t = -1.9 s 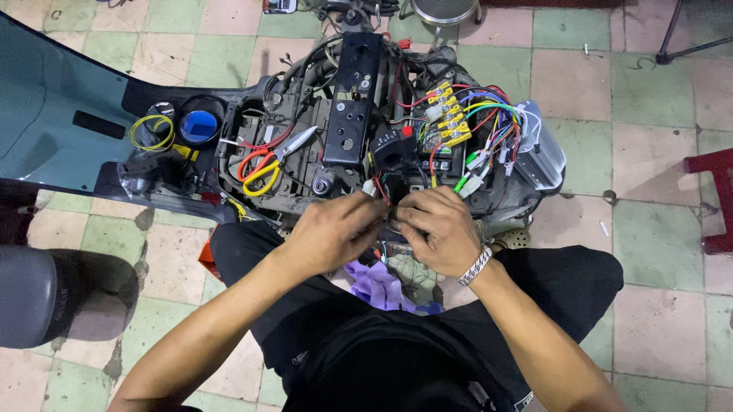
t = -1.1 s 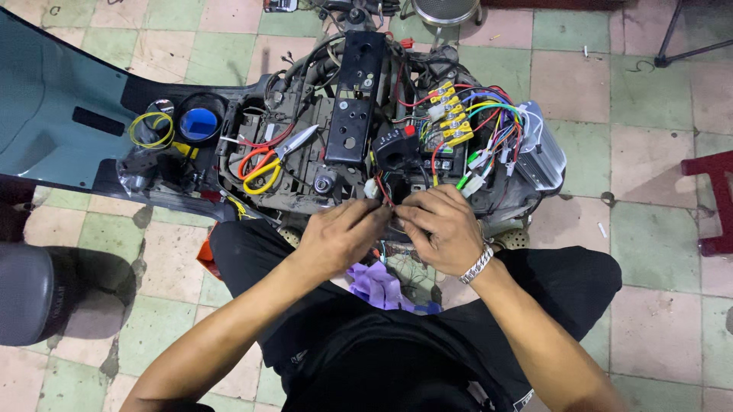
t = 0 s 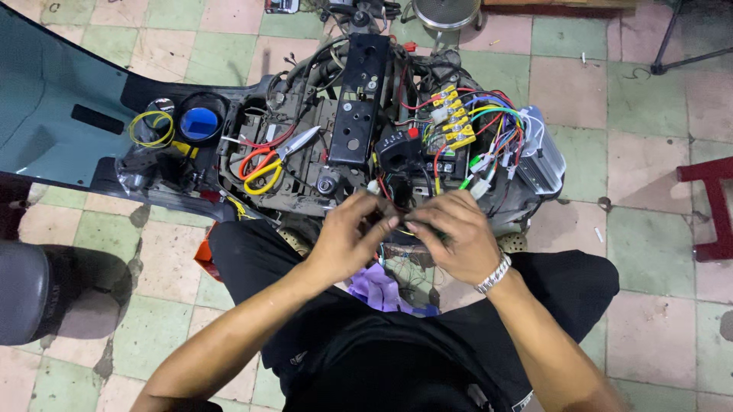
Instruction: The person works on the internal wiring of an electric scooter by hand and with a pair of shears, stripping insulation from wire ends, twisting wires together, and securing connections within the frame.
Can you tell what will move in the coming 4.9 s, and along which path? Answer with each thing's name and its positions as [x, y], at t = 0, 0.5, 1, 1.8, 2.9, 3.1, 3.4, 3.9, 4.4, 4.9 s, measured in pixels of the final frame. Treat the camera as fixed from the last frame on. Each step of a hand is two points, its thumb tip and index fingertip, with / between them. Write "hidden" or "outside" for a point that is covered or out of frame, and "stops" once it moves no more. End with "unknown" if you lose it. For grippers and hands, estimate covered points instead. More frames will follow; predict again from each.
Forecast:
bunch of thin colored wires: [402, 222] [418, 218] [417, 219] [419, 217] [416, 218] [418, 219] stops
left hand: [393, 223]/[390, 214] [411, 218]/[411, 203] [408, 227]/[409, 213] [399, 223]/[405, 210] [399, 228]/[411, 211] [402, 222]/[408, 208] [413, 229]/[420, 207] [413, 226]/[416, 215] [408, 226]/[411, 216] [403, 227]/[405, 216]
right hand: [412, 228]/[414, 216] [427, 216]/[429, 207] [428, 221]/[429, 212] [437, 228]/[439, 216] [425, 222]/[427, 215] [426, 229]/[429, 210] [437, 226]/[437, 216] [440, 226]/[439, 220] stops

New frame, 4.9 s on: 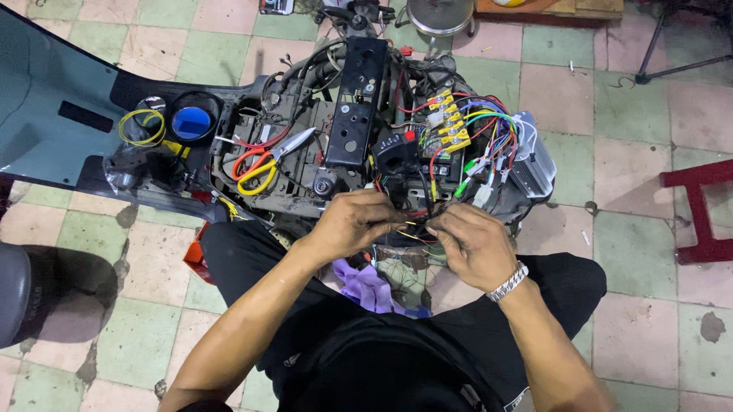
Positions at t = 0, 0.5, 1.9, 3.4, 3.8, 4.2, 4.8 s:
shears with yellow and orange handles: [271, 158] [271, 158] [376, 287] [484, 268] [484, 266] [490, 264] [505, 253]
bunch of thin colored wires: [416, 224] [425, 226] [425, 226] [436, 249] [437, 249] [437, 249] [446, 249]
left hand: [399, 229]/[401, 218] [351, 222]/[346, 207] [345, 303]/[357, 306] [425, 263]/[428, 248] [428, 263]/[427, 255] [412, 262]/[410, 251] [434, 262]/[440, 245]
right hand: [435, 231]/[433, 226] [489, 229]/[497, 220] [357, 310]/[374, 261] [446, 266]/[469, 248] [445, 266]/[467, 246] [451, 265]/[473, 246] [456, 258]/[478, 239]

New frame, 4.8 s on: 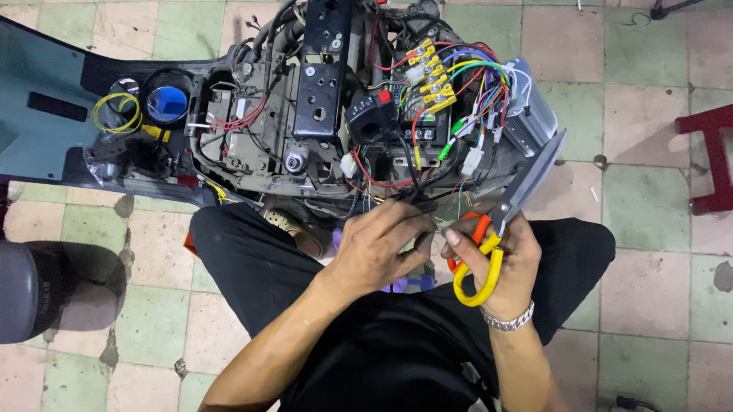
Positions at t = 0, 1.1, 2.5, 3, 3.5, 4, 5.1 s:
shears with yellow and orange handles: [502, 227] [504, 223] [488, 261] [491, 262] [519, 249] [506, 229] [508, 231]
bunch of thin colored wires: [439, 225] [457, 219] [451, 202] [462, 208] [456, 209] [435, 216] [451, 215]
left hand: [426, 241]/[430, 223] [450, 236]/[446, 224] [458, 219]/[451, 207] [484, 235]/[458, 227] [459, 225]/[430, 226] [425, 204]/[419, 215] [448, 228]/[444, 208]
right hand: [451, 234]/[474, 212] [459, 229]/[482, 205] [464, 263]/[489, 243] [469, 262]/[483, 250] [484, 248]/[486, 239] [467, 228]/[473, 224] [463, 230]/[489, 210]

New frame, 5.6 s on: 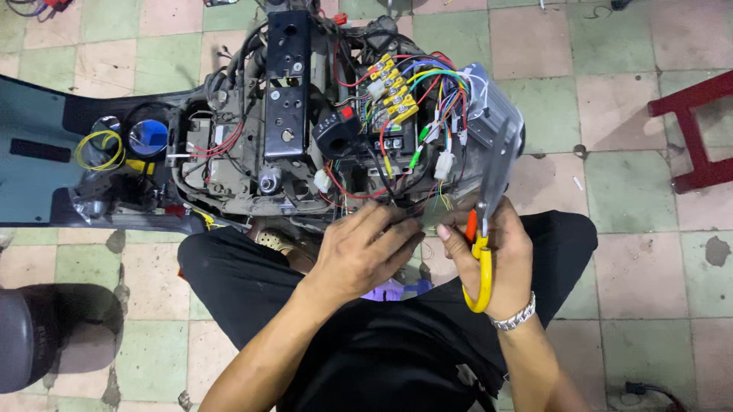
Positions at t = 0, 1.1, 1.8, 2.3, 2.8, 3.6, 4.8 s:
shears with yellow and orange handles: [483, 229] [484, 235] [501, 236] [493, 235] [520, 223] [478, 264] [485, 257]
bunch of thin colored wires: [431, 221] [432, 223] [437, 221] [438, 222] [442, 215] [434, 212] [447, 217]
left hand: [412, 240]/[415, 220] [422, 240]/[418, 230] [415, 236]/[415, 212] [418, 247]/[423, 222] [424, 243]/[422, 224] [446, 224]/[437, 217] [468, 240]/[446, 227]
right hand: [442, 229]/[464, 206] [442, 234]/[469, 213] [458, 232]/[484, 214] [452, 231]/[475, 214] [464, 225]/[487, 204] [457, 269]/[483, 241] [463, 261]/[475, 249]

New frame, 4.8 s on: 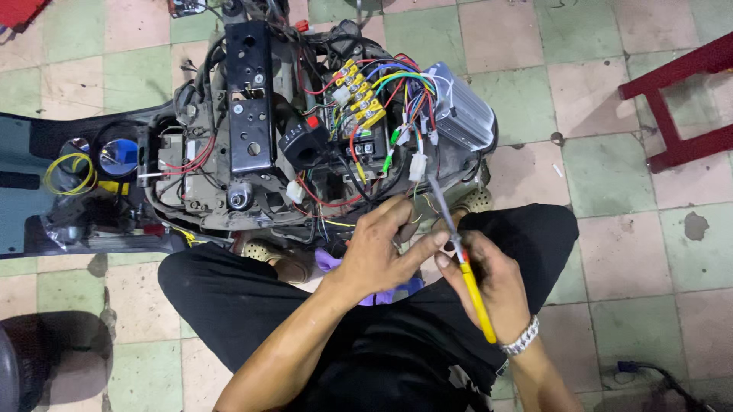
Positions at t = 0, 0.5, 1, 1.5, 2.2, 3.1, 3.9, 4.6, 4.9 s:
shears with yellow and orange handles: [460, 254] [453, 224] [445, 215] [447, 216] [441, 216] [434, 206] [443, 208] [445, 218] [439, 225]
bunch of thin colored wires: [419, 217] [400, 230] [388, 228] [384, 228] [389, 219] [384, 211] [384, 214] [388, 215] [383, 219]
left hand: [439, 240]/[418, 228] [406, 268]/[394, 264] [392, 290]/[386, 267] [363, 230]/[366, 232] [387, 225]/[368, 193] [382, 219]/[379, 202] [370, 221]/[366, 212] [379, 226]/[379, 214] [374, 225]/[378, 214]
right hand: [439, 260]/[450, 247] [419, 230]/[425, 215] [404, 230]/[417, 211] [409, 233]/[422, 214] [402, 222]/[426, 191] [394, 226]/[410, 199] [402, 225]/[415, 194] [403, 229]/[419, 201] [398, 233]/[417, 204]

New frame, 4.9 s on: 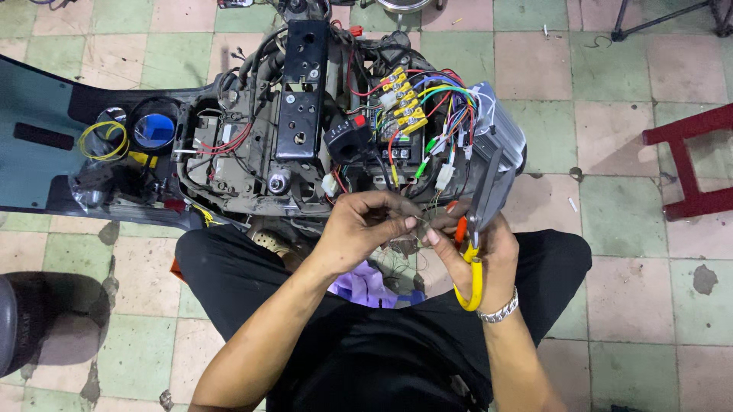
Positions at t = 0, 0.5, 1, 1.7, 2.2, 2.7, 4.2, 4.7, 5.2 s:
shears with yellow and orange handles: [475, 232] [462, 244] [465, 237] [463, 235] [471, 235] [469, 266] [469, 265] [481, 281] [485, 278]
left hand: [412, 224]/[416, 214] [406, 236]/[404, 235] [400, 206]/[399, 202] [403, 230]/[406, 221] [424, 230]/[425, 218] [425, 220]/[429, 216] [454, 253]/[428, 235] [430, 231]/[431, 227] [436, 231]/[437, 225]
right hand: [432, 235]/[456, 209] [428, 242]/[445, 216] [429, 241]/[444, 218] [428, 244]/[442, 216] [431, 237]/[454, 215] [448, 270]/[470, 241] [450, 266]/[463, 256] [464, 286]/[483, 268] [476, 290]/[497, 269]

